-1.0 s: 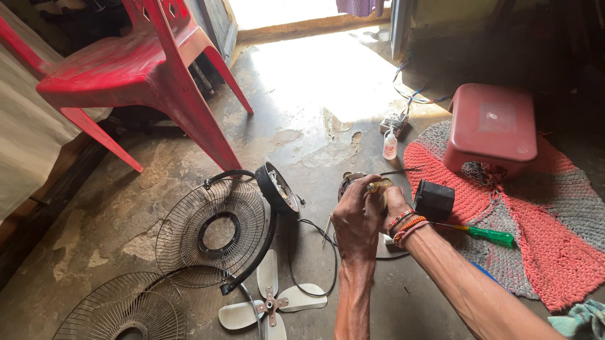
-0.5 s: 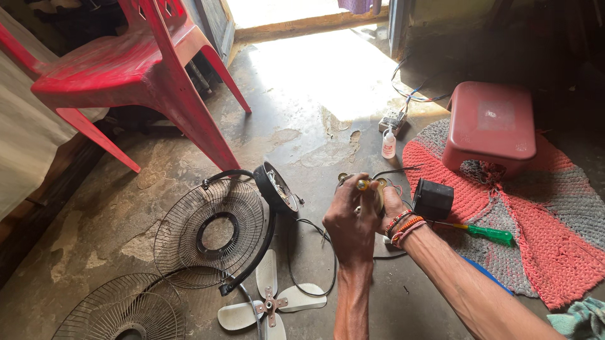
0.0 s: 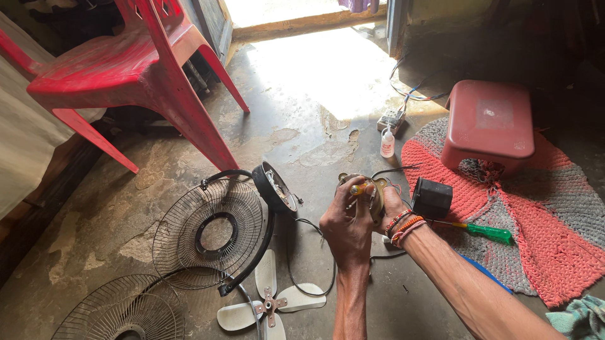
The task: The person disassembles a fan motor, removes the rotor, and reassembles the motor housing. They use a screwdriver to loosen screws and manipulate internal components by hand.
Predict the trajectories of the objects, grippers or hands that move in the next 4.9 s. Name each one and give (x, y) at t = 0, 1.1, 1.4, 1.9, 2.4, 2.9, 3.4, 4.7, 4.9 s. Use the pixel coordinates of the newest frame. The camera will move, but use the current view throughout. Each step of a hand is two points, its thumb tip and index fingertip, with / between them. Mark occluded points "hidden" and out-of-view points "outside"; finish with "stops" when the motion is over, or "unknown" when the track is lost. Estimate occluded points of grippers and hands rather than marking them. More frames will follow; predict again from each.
metal fan motor: (372, 201) (367, 202) (367, 202) (363, 201) (364, 204) (366, 206) (373, 200) (369, 187) (372, 193)
yellow-handled screwdriver: (360, 189) (351, 185) (349, 184) (330, 171) hidden hidden hidden (352, 181) (325, 185)
left hand: (369, 188)/(361, 178) (359, 182)/(355, 181) (359, 181)/(355, 180) (331, 167)/(330, 171) (382, 224)/(349, 181) (375, 225)/(359, 183) (377, 220)/(365, 181) (384, 193)/(354, 158) (325, 193)/(325, 177)
right hand: (372, 186)/(356, 184) (371, 191)/(352, 188) (370, 191)/(351, 185) (368, 191)/(350, 186) (373, 195)/(351, 195) (373, 197)/(356, 192) (371, 188)/(355, 190) (376, 172)/(356, 175) (380, 174)/(360, 178)

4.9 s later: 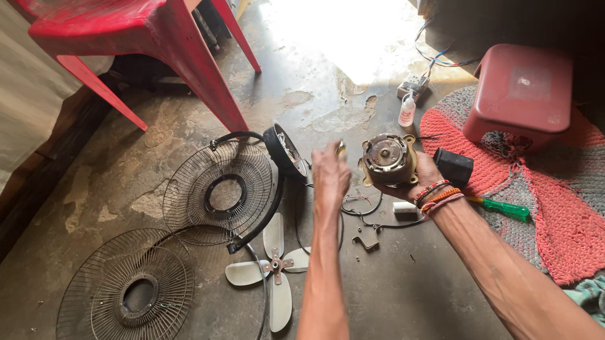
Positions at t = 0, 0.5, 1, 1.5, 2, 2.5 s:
metal fan motor: (389, 160) (375, 189) (377, 195) (383, 189) (376, 187) (371, 194)
yellow-handled screwdriver: (340, 148) (334, 198) (331, 203) (327, 208) stops
left hand: (339, 158)/(340, 141) (355, 225)/(347, 221) (346, 184)/(343, 183) (370, 171)/(367, 168) (361, 175)/(359, 173) (359, 177)/(356, 179)
right hand: (399, 141)/(377, 143) (386, 175)/(369, 178) (388, 177)/(373, 181) (395, 168)/(384, 173) (391, 165)/(390, 171) (388, 171)/(387, 182)

